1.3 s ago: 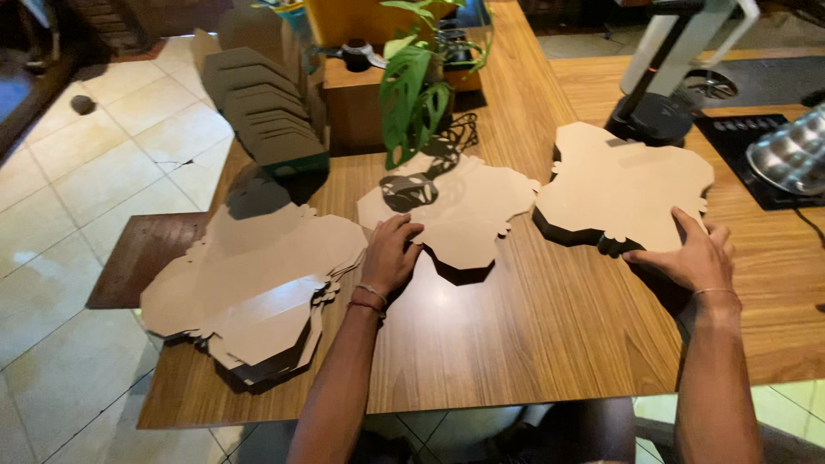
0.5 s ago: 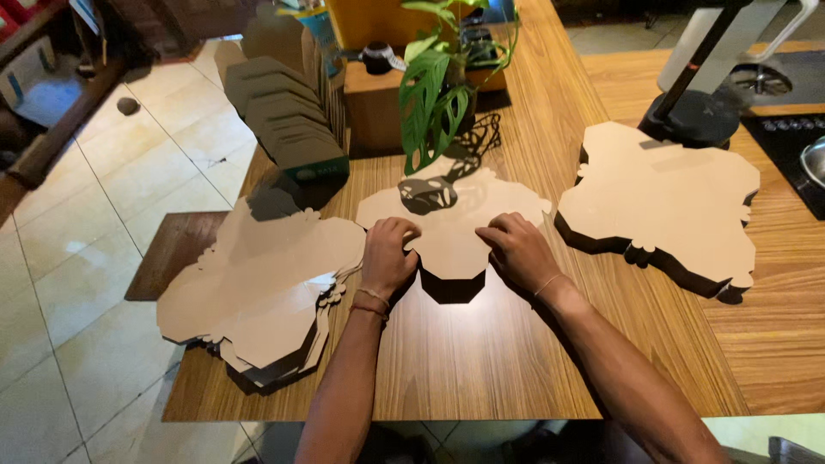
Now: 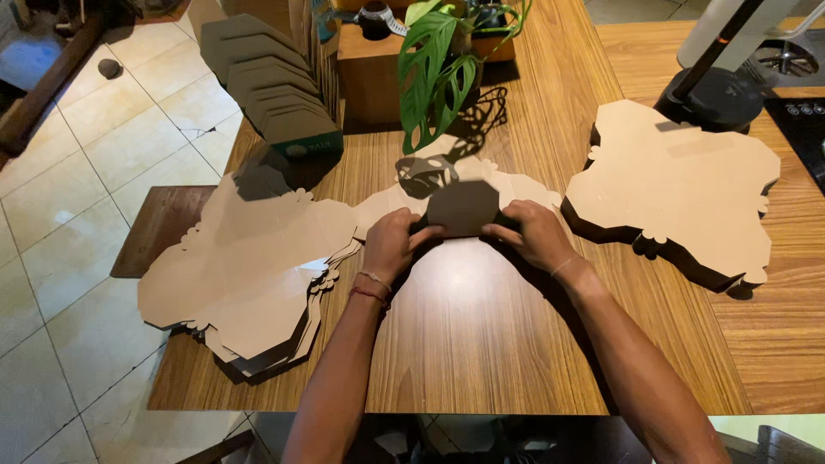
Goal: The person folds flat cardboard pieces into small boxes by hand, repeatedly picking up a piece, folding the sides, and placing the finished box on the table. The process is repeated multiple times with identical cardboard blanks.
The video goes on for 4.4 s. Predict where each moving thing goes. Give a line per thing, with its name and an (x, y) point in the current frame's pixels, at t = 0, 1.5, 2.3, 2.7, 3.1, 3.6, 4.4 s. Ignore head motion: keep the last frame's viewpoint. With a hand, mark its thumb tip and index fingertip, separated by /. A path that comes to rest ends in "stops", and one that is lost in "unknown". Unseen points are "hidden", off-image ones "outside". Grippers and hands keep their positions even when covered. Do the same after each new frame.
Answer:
die-cut cardboard box blank: (460, 206) (450, 193) (451, 198) (440, 193) (465, 189) (453, 190) (455, 192)
left hand: (438, 231)/(421, 234) (422, 237)/(390, 222) (418, 204)/(393, 215) (410, 202)/(389, 196) (442, 208)/(439, 197) (375, 205)/(370, 197) (414, 235)/(425, 225)
right hand: (488, 229)/(506, 230) (493, 196)/(507, 186) (485, 232)/(510, 221) (478, 232)/(501, 224) (449, 247)/(459, 245) (503, 232)/(486, 189) (501, 229)/(492, 222)

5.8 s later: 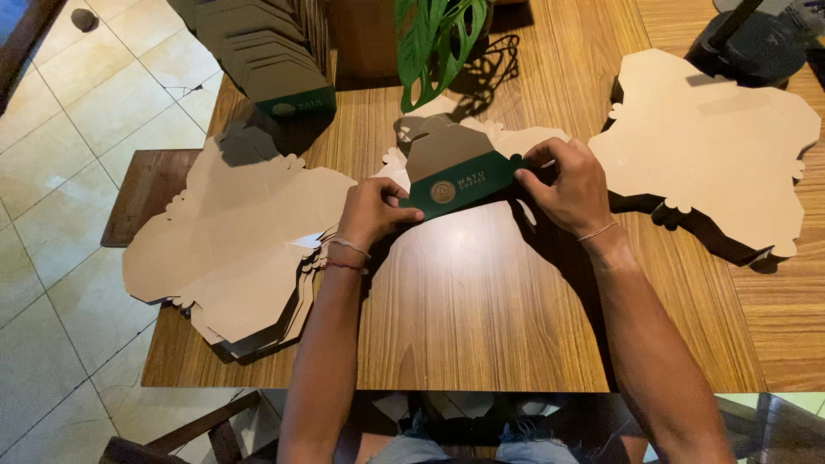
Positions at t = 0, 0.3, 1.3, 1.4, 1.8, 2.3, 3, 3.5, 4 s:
die-cut cardboard box blank: (462, 159) (459, 157) (460, 152) (460, 151) (480, 147) (461, 156) (465, 161) stops
left hand: (420, 218)/(405, 201) (424, 208)/(404, 198) (422, 173)/(412, 136) (419, 183)/(410, 134) (434, 192)/(453, 165) (402, 190)/(402, 175) (428, 206)/(425, 205) (459, 218)/(423, 196) (433, 206)/(413, 196)
right hand: (520, 173)/(529, 160) (516, 176)/(531, 166) (511, 204)/(521, 188) (505, 206)/(508, 192) (464, 227)/(454, 210) (507, 197)/(495, 165) (500, 197)/(509, 199) (468, 217)/(511, 194) (513, 208)/(526, 184)

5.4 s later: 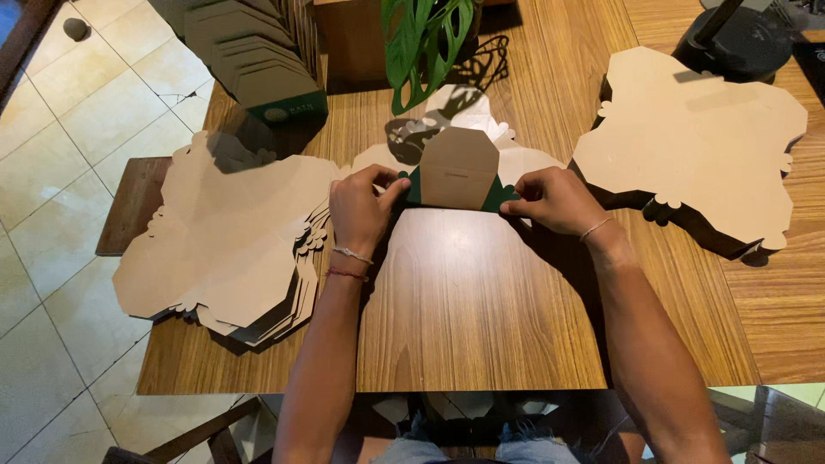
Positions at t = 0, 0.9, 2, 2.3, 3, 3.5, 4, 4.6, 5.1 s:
left hand: (410, 180)/(396, 180) (399, 192)/(400, 183) (406, 211)/(421, 188) (419, 206)/(413, 205) (446, 220)/(412, 203) (429, 181)/(405, 171) (413, 172)/(399, 171) (420, 210)/(400, 191) (423, 196)/(389, 172)
right hand: (507, 210)/(514, 205) (515, 200)/(488, 167) (507, 203)/(488, 185) (500, 201)/(506, 195) (474, 216)/(508, 192) (504, 201)/(510, 188) (509, 208)/(518, 196) (501, 158)/(533, 167) (505, 167)/(526, 165)

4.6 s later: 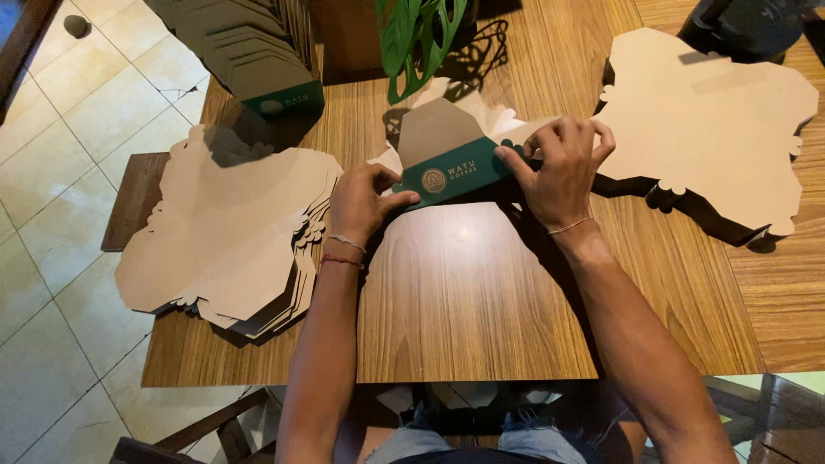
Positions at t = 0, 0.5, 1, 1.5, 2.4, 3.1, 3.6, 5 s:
die-cut cardboard box blank: (454, 150) (453, 142) (457, 143) (441, 147) (446, 149) (434, 156) (405, 174) (230, 226)
left hand: (418, 201)/(397, 183) (420, 188)/(385, 164) (395, 163)/(408, 127) (387, 184)/(389, 171) (390, 201)/(414, 187) (305, 141)/(329, 126) (340, 205)/(336, 182) (297, 289)/(229, 280)
right hand: (498, 148)/(531, 156) (503, 157)/(524, 154) (437, 222)/(428, 204) (510, 181)/(485, 149) (484, 199)/(483, 190) (510, 189)/(495, 177) (511, 161)/(516, 146) (563, 152)/(601, 126)

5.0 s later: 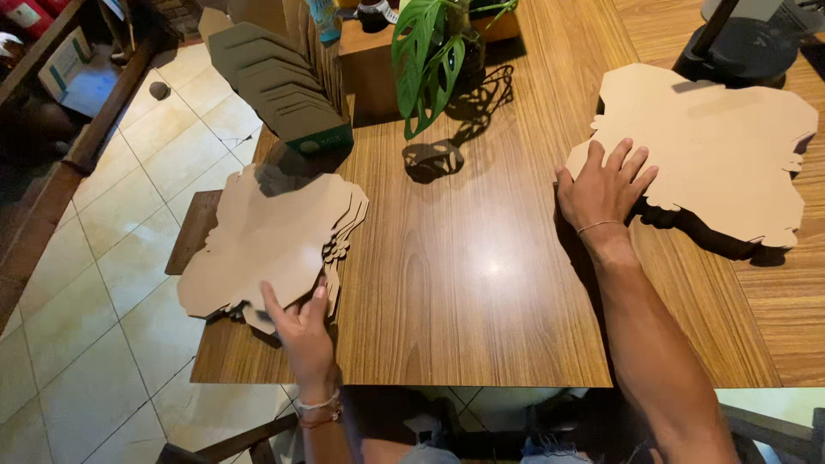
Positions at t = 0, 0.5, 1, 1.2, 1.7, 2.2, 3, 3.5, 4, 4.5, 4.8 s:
die-cut cardboard box blank: (696, 152) (679, 149) (677, 144) (670, 145) (646, 140) (481, 153) (442, 166) (444, 166) (440, 171) (454, 178) (454, 174)
stack of flat cardboard blanks: (696, 160) (683, 157) (675, 152) (675, 152) (675, 152) (675, 152) (675, 152) (675, 152) (684, 152) (674, 149) (674, 149)
left hand: (318, 289)/(264, 284) (379, 288)/(376, 275) (467, 199)/(468, 188) (463, 214)/(466, 207) (465, 218)/(470, 211) (446, 210)/(434, 160) (400, 207)/(406, 198) (396, 204)/(410, 196) (407, 212)/(417, 202) (424, 226)/(430, 210) (426, 221)/(436, 209)
right hand: (562, 173)/(596, 149) (534, 171)/(566, 155) (552, 152)/(560, 163) (553, 157)/(558, 161) (534, 156)/(565, 170) (453, 211)/(470, 226) (520, 172)/(534, 165) (527, 177)/(541, 157) (520, 194)/(513, 161) (502, 222)/(487, 203) (501, 216)/(486, 203)

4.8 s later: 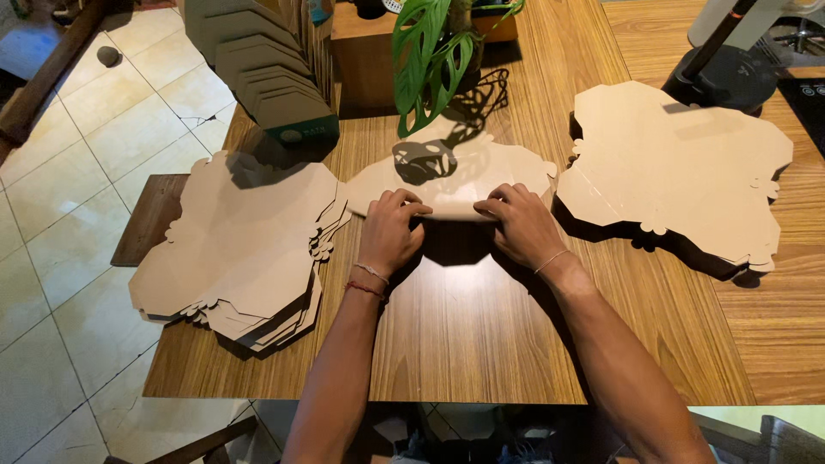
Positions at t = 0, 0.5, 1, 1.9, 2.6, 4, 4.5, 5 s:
left hand: (418, 227)/(429, 215) (433, 223)/(415, 220) (393, 227)/(412, 224) (436, 239)/(403, 214) (423, 211)/(403, 200) (428, 201)/(407, 186) stops
right hand: (496, 226)/(481, 212) (483, 225)/(494, 203) (475, 228)/(472, 223) (460, 239)/(488, 221) (492, 228)/(501, 216) (505, 241)/(512, 217) (480, 239)/(495, 234) (483, 228)/(492, 228)

